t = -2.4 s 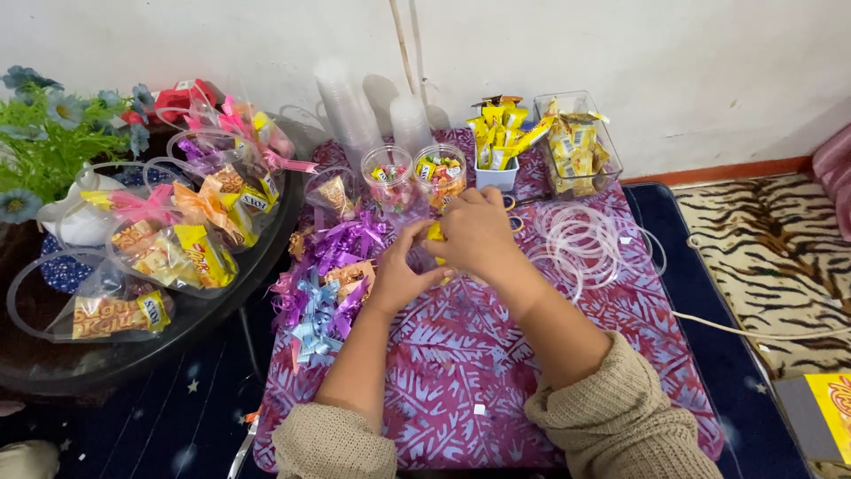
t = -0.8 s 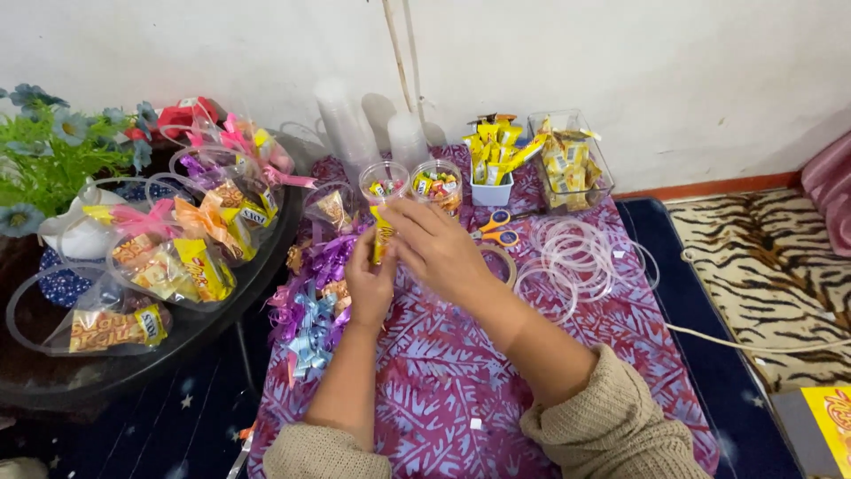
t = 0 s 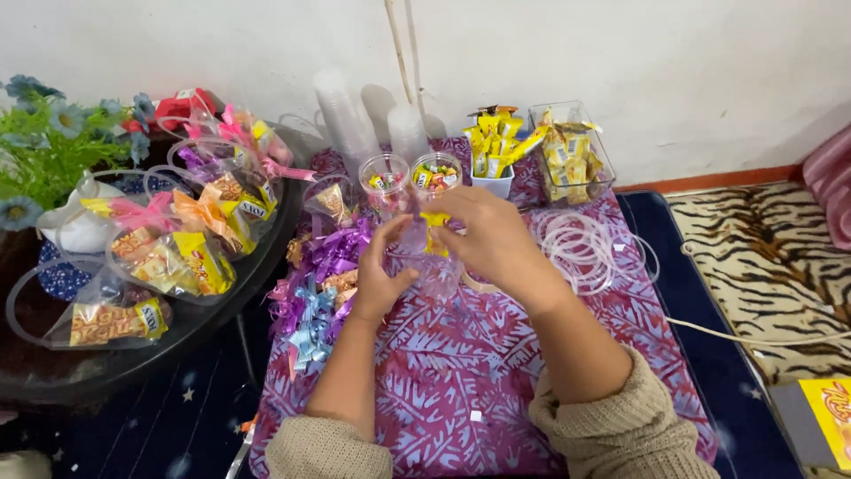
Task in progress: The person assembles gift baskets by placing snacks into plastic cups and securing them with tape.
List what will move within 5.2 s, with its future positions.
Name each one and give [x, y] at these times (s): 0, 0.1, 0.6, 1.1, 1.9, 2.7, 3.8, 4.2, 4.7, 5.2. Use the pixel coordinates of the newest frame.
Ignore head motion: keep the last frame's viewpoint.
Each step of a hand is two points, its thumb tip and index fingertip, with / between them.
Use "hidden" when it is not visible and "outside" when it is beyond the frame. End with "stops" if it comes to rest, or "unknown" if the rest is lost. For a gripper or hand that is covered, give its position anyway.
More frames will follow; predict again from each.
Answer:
yellow wafer bar packet: [436, 234] [440, 249] [436, 271] [431, 270] [436, 277] [424, 268] [431, 260] [430, 256] [415, 263] [415, 263]
pale yellow snack packet: [555, 144] [555, 144] [555, 144] [555, 144] [555, 144] hidden [561, 140] [564, 101] [348, 212] [355, 232]
left hand: [424, 279]/[405, 217] [426, 281]/[408, 221] [440, 290]/[424, 246] [442, 295]/[414, 226] [442, 297]/[436, 253] [442, 274]/[434, 251] [436, 285]/[422, 249] [435, 287]/[417, 229] [356, 254]/[377, 225] [378, 242]/[375, 233]
right hand: [433, 232]/[425, 210] [436, 248]/[422, 223] [433, 262]/[428, 244] [433, 255]/[427, 250] [430, 260]/[428, 260] [519, 156]/[519, 156] [573, 152]/[561, 167] [574, 125]/[546, 139] [402, 225]/[388, 243] [384, 243]/[365, 217]

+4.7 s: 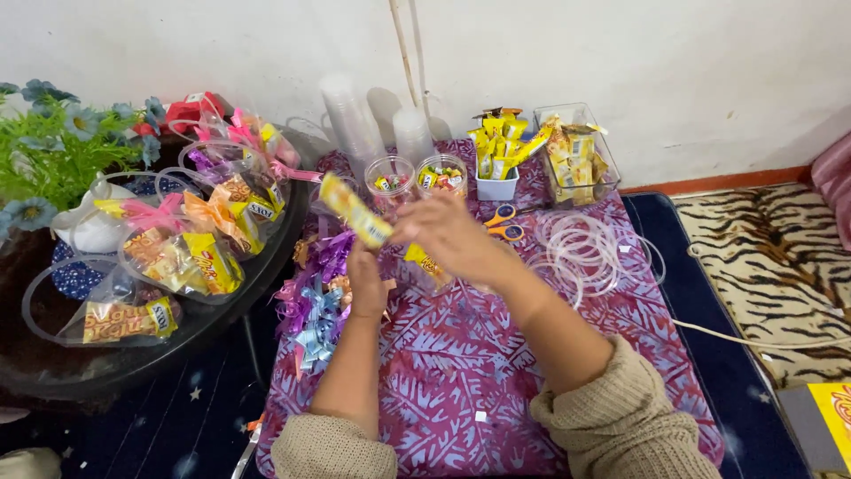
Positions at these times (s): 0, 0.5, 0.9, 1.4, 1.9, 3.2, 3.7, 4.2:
pale yellow snack packet: [355, 212] [362, 231] [380, 251] [399, 226] [422, 233] [436, 260] [441, 273] [446, 277]
left hand: [362, 255]/[383, 226] [384, 243]/[381, 234] [391, 246]/[389, 234] [410, 261]/[381, 221] [435, 285]/[421, 251] [436, 272]/[421, 237] [437, 273]/[411, 222] [442, 274]/[425, 242]
right hand: [408, 225]/[394, 243] [391, 242]/[372, 216] [387, 247]/[384, 248] [409, 225]/[404, 215] [428, 231]/[426, 219] [443, 245]/[435, 242] [416, 251]/[424, 248] [426, 250]/[436, 252]

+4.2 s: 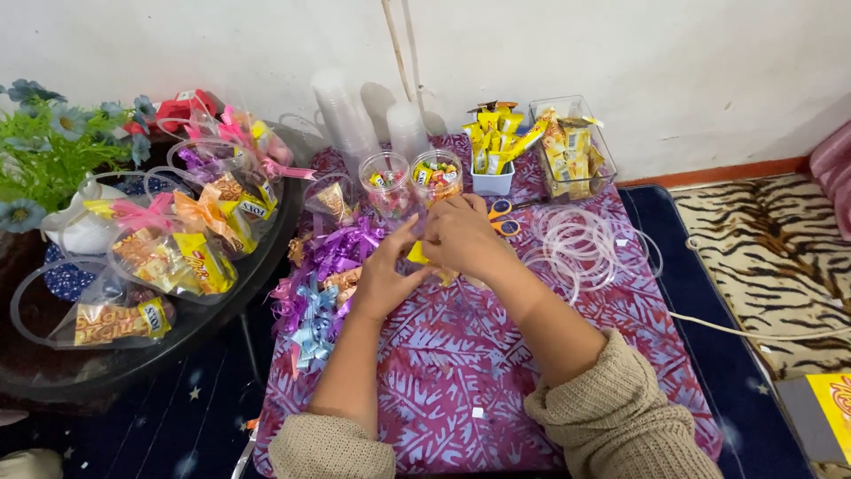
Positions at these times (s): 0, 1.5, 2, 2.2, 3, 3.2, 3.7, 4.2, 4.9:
pale yellow snack packet: [443, 273] [424, 244] [427, 244] [428, 243] [426, 243] [428, 244] [432, 250] [426, 253] [433, 256]
small green wrapped candy: hidden hidden hidden hidden [435, 174] [419, 213] [420, 236] [419, 237] [427, 250]
clear plastic cup: [428, 259] [417, 247] [417, 244] [418, 243] [420, 246] [423, 249] [426, 249] [423, 251] [426, 257]
left hand: [439, 270]/[421, 238] [408, 242]/[405, 249] [411, 242]/[406, 249] [409, 241]/[406, 247] [409, 240]/[406, 247] [410, 241]/[406, 247] [415, 243]/[409, 251] [413, 245]/[407, 251] [416, 253]/[409, 252]
right hand: [423, 245]/[433, 247] [454, 188]/[453, 181] [423, 177]/[434, 172] [431, 172]/[432, 169] [436, 186]/[431, 158] [423, 226]/[419, 206] [428, 236]/[429, 234] [429, 268]/[425, 250] [434, 254]/[426, 247]

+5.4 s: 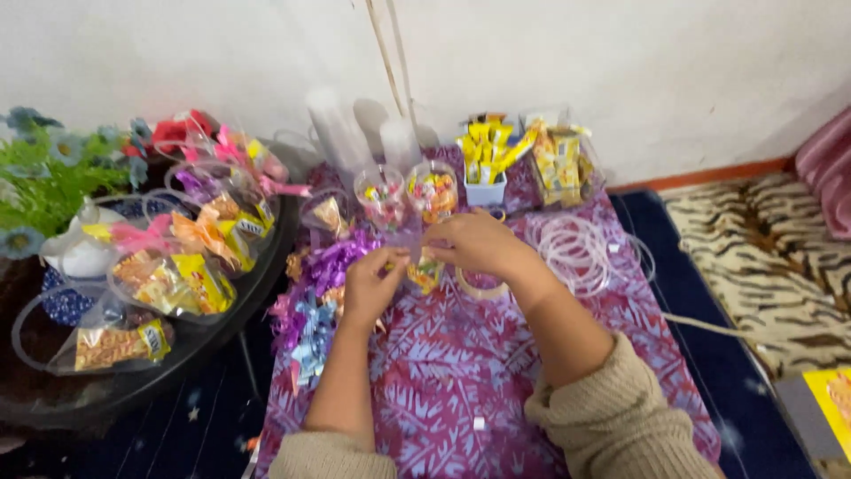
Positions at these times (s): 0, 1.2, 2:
right hand: [429, 256]/[425, 246] [519, 208]/[515, 208] [534, 230]/[526, 228]

